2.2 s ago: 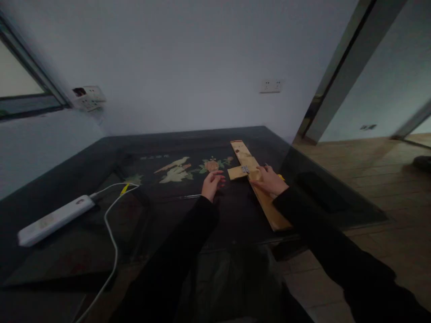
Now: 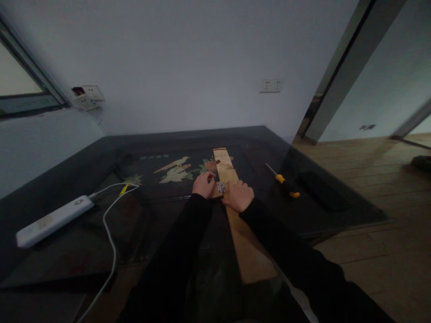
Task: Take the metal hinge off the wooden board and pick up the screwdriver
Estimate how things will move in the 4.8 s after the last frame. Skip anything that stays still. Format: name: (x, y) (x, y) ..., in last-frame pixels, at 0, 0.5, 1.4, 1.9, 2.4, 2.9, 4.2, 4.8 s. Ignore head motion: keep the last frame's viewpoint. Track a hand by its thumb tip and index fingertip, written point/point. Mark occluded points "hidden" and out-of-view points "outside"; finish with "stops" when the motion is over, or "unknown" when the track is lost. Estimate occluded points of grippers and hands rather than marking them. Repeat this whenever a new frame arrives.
left hand: (212, 180)/(216, 178) (217, 182)/(218, 184) (217, 182)/(218, 183) (217, 182)/(217, 184) (216, 183)/(217, 185) (217, 181)/(218, 184) (221, 196)/(220, 185) (222, 196)/(220, 184)
right hand: (221, 199)/(231, 187) (225, 181)/(231, 174) (224, 184)/(223, 184) stops

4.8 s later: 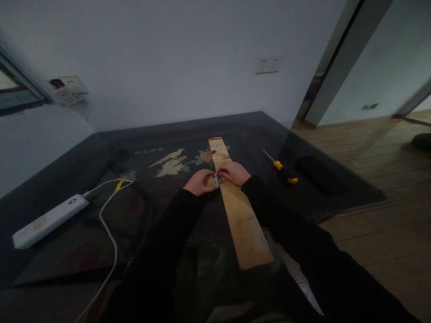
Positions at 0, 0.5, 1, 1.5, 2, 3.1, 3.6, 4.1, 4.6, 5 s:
right hand: (219, 174)/(217, 173) (217, 174)/(218, 173) (217, 174)/(218, 173) (215, 185)/(215, 173) stops

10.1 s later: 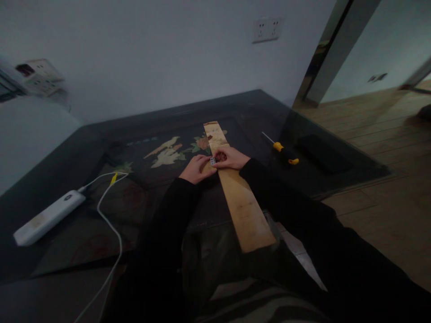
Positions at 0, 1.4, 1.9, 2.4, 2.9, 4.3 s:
right hand: (213, 167)/(214, 160) (211, 169)/(215, 159) (212, 172)/(213, 159) (210, 161)/(212, 161) (208, 161)/(213, 163) (206, 156)/(214, 161)

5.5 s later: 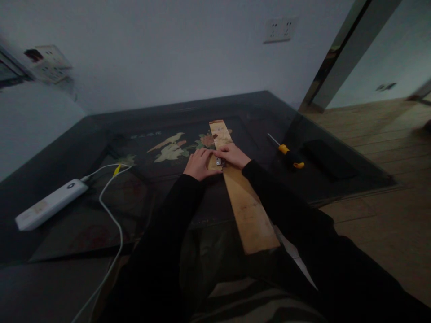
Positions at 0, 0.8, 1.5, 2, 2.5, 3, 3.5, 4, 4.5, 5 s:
small wooden block: (212, 164) (206, 148) (200, 148) (200, 151) (206, 160) (208, 162) (178, 159) (149, 162) stops
metal hinge: (219, 161) (217, 155) (213, 159) (216, 157) (225, 154) (225, 154) (223, 156) (223, 156) (223, 156) (228, 159)
left hand: (221, 172)/(215, 154) (210, 150)/(209, 146) (210, 151)/(206, 149) (206, 151)/(204, 148) (210, 161)/(202, 151) (211, 164)/(209, 156) (185, 161)/(182, 156) (158, 154)/(156, 154) (195, 148)/(199, 145) (223, 159)/(224, 156)
right hand: (213, 152)/(220, 159) (215, 144)/(219, 153) (210, 148)/(217, 159) (212, 146)/(218, 157) (221, 140)/(222, 149) (221, 140)/(223, 150) (220, 142)/(224, 153) (219, 142)/(223, 153) (220, 145)/(225, 155) (224, 150)/(231, 158)

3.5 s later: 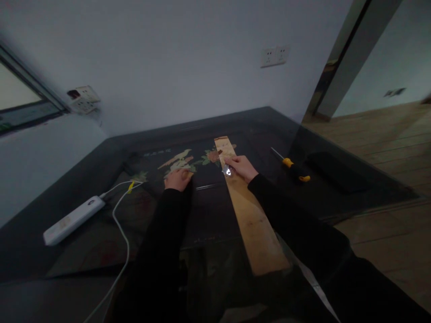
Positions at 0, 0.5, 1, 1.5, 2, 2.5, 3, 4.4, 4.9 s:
small wooden block: (185, 176) (159, 178) stops
left hand: (192, 177)/(189, 172) (168, 171)/(166, 171) (201, 165)/(205, 161) (228, 175)/(228, 172) (228, 176)/(228, 175) (228, 171)/(226, 171) (224, 172)/(222, 172) (225, 170)/(224, 172) (214, 171)/(214, 172)
right hand: (224, 159)/(228, 168) (223, 159)/(227, 169) (224, 161)/(229, 170) (228, 166)/(236, 173) (227, 167)/(235, 174) (229, 169)/(233, 174) stops

